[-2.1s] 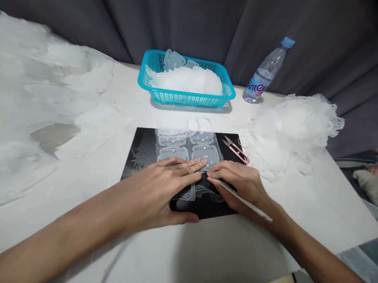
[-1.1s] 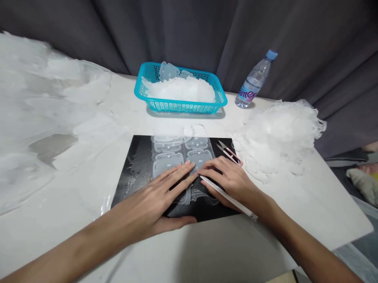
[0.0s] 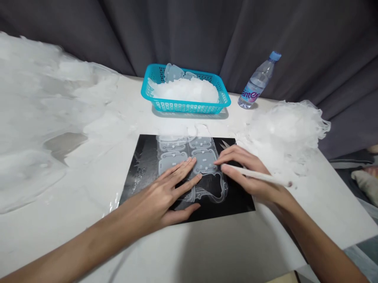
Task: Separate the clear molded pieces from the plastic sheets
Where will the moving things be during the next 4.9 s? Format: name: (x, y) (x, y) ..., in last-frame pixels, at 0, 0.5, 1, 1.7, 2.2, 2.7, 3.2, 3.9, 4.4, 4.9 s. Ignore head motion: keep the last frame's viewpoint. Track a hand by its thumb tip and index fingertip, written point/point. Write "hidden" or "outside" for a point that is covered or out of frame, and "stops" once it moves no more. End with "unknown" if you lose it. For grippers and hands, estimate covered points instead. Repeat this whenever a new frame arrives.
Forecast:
white craft knife: (255, 175) (227, 184) (225, 180) (228, 175) (223, 182) (220, 183) (222, 191) (216, 188) (222, 182) (229, 177)
left hand: (194, 205)/(204, 177) (193, 201)/(204, 177) (194, 196)/(202, 178) (205, 174)/(202, 167) (199, 172)/(203, 170) (200, 175)/(201, 173) (199, 177)/(201, 170) (198, 174)/(196, 175) (190, 167)/(194, 166) (205, 166)/(203, 165)
right hand: (225, 164)/(215, 166) (212, 170)/(217, 160) (214, 169)/(218, 163) (205, 167)/(210, 151) (210, 168)/(206, 154) (205, 172)/(203, 153) (209, 172)/(202, 159) (205, 173)/(203, 153) (211, 173)/(208, 167) (211, 164)/(212, 170)

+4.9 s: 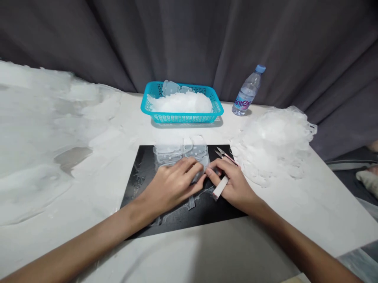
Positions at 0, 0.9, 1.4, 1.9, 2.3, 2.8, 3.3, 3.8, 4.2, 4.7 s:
white craft knife: (224, 182) (222, 173) (219, 166) (227, 178) (221, 180) (212, 182) (217, 180) (204, 202) (223, 183) (231, 213)
clear molded plastic sheet: (183, 167) (183, 164) (190, 165) (195, 171) (195, 173) (196, 174) (195, 175) (191, 174) (192, 174) (191, 177)
clear molded plastic piece: (201, 172) hidden hidden (212, 179) (210, 180) (209, 181) (208, 180) (199, 179) (210, 180) (213, 194)
left hand: (200, 174)/(199, 172) (197, 177)/(195, 180) (200, 176)/(197, 186) (212, 196)/(214, 189) (203, 183)/(209, 165) (200, 187)/(206, 166) (201, 190)/(208, 166) (200, 189)/(206, 164) (198, 186)/(207, 162) (196, 186)/(205, 174)
right hand: (207, 171)/(207, 177) (205, 163)/(204, 165) (215, 158)/(215, 163) (217, 169)/(218, 167) (209, 173)/(213, 172) (209, 169)/(207, 172) (210, 171)/(211, 170) (202, 179)/(200, 189) (213, 173)/(213, 175) (215, 191)/(209, 198)

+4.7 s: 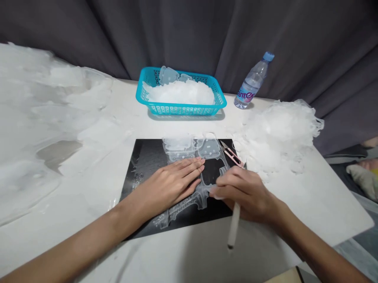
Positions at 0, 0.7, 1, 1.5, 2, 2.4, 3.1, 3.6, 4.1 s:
white craft knife: (237, 211) (230, 162) (228, 171) (235, 179) (232, 163) (221, 163) stops
pink thread snips: (232, 155) (232, 155) (232, 155) (232, 155) (232, 155) (231, 151) (228, 158) (226, 164) (221, 170)
clear molded plastic piece: (217, 191) (208, 166) (197, 169) (206, 175) (194, 181) (193, 179) (193, 176) (192, 180) (192, 181)
left hand: (199, 182)/(208, 170) (211, 166)/(205, 152) (201, 164)/(193, 154) (205, 169)/(202, 169) (204, 170)/(203, 170) (206, 168)/(203, 171) (209, 176)/(200, 172) (206, 175)/(205, 178) (203, 181)/(207, 181)
right hand: (220, 188)/(213, 195) (209, 156)/(209, 155) (210, 173)/(214, 175) (213, 167)/(213, 166) (215, 165)/(217, 160) (227, 153)/(230, 151) (220, 160)/(218, 164) (223, 165)/(226, 184) (219, 173)/(212, 179)

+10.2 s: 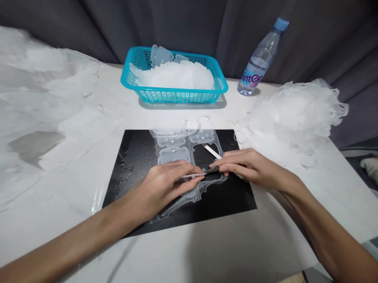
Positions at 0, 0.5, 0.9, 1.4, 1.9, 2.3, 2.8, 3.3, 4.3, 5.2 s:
pink thread snips: (220, 167) (219, 169) (218, 171) (219, 171) (220, 168) (220, 169) (219, 170) (220, 169) (235, 140) (236, 141)
left hand: (199, 179)/(203, 179) (198, 182)/(202, 180) (197, 180)/(202, 180) (197, 181)/(202, 180) (198, 181)/(202, 179) (198, 182)/(201, 179) (198, 182)/(201, 180) (199, 180)/(202, 179) (204, 166)/(206, 162) (197, 166)/(198, 148)
right hand: (221, 169)/(212, 175) (220, 171)/(208, 173) (219, 172)/(209, 175) (219, 171)/(209, 175) (221, 168)/(211, 173) (221, 169)/(209, 172) (220, 170)/(208, 173) (220, 169)/(215, 179) (227, 140)/(227, 132) (205, 168)/(203, 166)

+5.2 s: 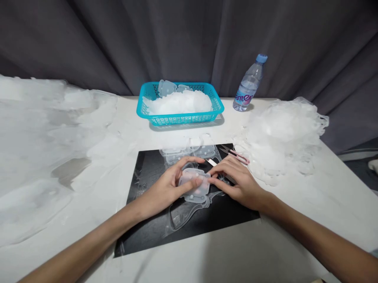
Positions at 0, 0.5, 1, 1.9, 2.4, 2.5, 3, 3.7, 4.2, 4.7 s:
pink thread snips: (235, 154) (235, 154) (229, 153) (224, 167) (218, 171) (218, 169) (216, 176) (214, 178) stops
left hand: (204, 179)/(203, 163) (205, 179)/(202, 165) (209, 183)/(207, 178) (203, 177)/(201, 181) (202, 176)/(196, 180) (202, 176)/(196, 180) (200, 176)/(196, 178) (199, 176)/(194, 178) stops
right hand: (210, 181)/(209, 179) (212, 179)/(209, 176) (222, 164)/(221, 158) (218, 169)/(208, 162) (213, 174)/(203, 173) (214, 171)/(203, 175) (212, 179)/(200, 170) (213, 182)/(199, 169) (211, 182)/(198, 168) (210, 181)/(197, 169)

